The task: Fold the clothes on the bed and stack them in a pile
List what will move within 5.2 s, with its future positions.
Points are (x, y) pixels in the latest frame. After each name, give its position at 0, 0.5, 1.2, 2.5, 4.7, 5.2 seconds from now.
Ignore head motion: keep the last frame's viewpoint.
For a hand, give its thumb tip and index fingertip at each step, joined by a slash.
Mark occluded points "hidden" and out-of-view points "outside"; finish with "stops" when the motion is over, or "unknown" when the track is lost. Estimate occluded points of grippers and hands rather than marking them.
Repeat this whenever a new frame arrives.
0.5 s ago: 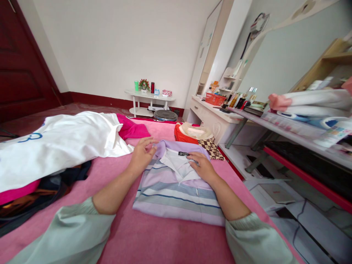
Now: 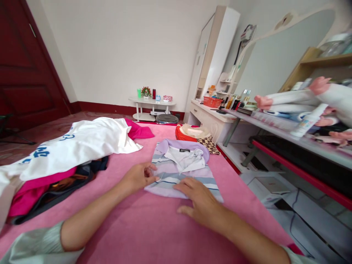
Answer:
lavender striped polo shirt: (181, 171) (183, 172) (186, 170) (182, 172) (195, 137) (195, 138)
left hand: (159, 178)/(156, 171) (152, 173)/(147, 176) (166, 179)/(169, 171) (159, 189)/(170, 187) (183, 142)/(186, 145) (182, 146)/(185, 147)
right hand: (179, 211)/(173, 189) (173, 207)/(169, 210) (205, 174)/(202, 164) (203, 181)/(196, 169) (212, 146)/(209, 143) (216, 150)/(211, 146)

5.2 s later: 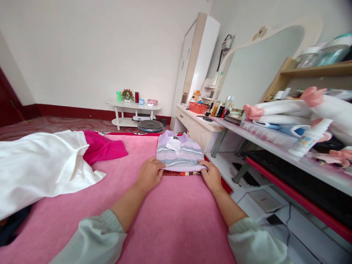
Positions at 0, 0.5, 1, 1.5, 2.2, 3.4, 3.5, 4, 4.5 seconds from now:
left hand: (163, 169)/(167, 169) (172, 182)/(175, 171) (167, 201)/(165, 182) (160, 228)/(159, 199) (158, 226)/(158, 200) (108, 185)/(112, 200) (111, 185)/(107, 208) (112, 187)/(102, 213) (139, 198)/(139, 200)
right hand: (205, 169)/(198, 164) (190, 172)/(188, 162) (187, 177)/(191, 166) (180, 184)/(191, 175) (180, 184)/(189, 175) (114, 243)/(101, 214) (112, 245)/(101, 214) (114, 244)/(102, 216) (130, 230)/(116, 221)

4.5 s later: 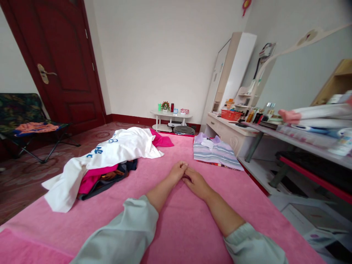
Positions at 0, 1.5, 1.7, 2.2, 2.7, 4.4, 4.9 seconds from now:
white T-shirt with blue print: (107, 150) (141, 161) (142, 173) (141, 175) stops
left hand: (189, 165)/(189, 167) (207, 159)/(202, 154) (198, 193)/(195, 178) (197, 192)/(195, 177) unknown
right hand: (186, 179)/(178, 173) (221, 159)/(211, 158) (229, 161)/(217, 161) (204, 166)/(201, 162) (201, 165)/(197, 163) (232, 162)/(235, 157) (197, 162)/(195, 161)

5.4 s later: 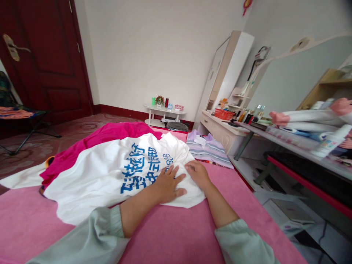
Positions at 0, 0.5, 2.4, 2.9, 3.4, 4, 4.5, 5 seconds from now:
white T-shirt with blue print: (131, 172) (135, 172) (169, 144) (183, 121) (179, 167) (175, 169) (169, 153) (165, 194)
left hand: (184, 192)/(184, 175) (127, 145)/(118, 140) (135, 130)/(133, 125) (116, 63)/(102, 33) (160, 157)/(157, 148) (138, 145)/(137, 142) (116, 126)/(115, 123) unknown
right hand: (187, 168)/(184, 167) (189, 168)/(186, 167) (210, 152)/(207, 148) (318, 108)/(340, 84) (205, 156)/(208, 150) (211, 173)/(215, 164) (244, 142)/(250, 137) (270, 135)/(275, 130)

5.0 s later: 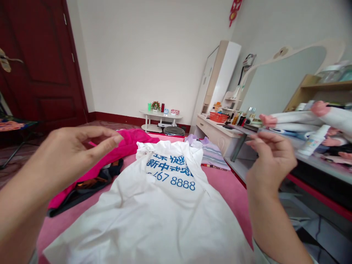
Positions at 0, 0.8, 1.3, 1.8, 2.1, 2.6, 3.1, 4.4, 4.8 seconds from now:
white T-shirt with blue print: (165, 202) (172, 200) (173, 194) (171, 190) (171, 190) (170, 189) (174, 188) (171, 183) (171, 184)
right hand: (258, 139)/(262, 135) (212, 169)/(212, 169) (200, 156)/(207, 152) (214, 144)/(221, 140) (187, 159)/(190, 153) (184, 164)/(185, 160) (186, 164)/(184, 160) (186, 146)/(186, 139) (187, 145)/(189, 144)

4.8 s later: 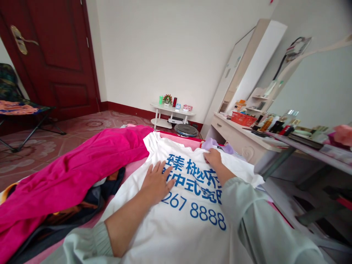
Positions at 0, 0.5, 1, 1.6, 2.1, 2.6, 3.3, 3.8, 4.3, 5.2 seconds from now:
white T-shirt with blue print: (186, 213) (185, 211) (185, 211) (185, 211) (189, 214) (189, 235) outside (192, 260) (194, 250) (187, 216)
right hand: (207, 153)/(208, 152) (194, 146)/(193, 141) unknown

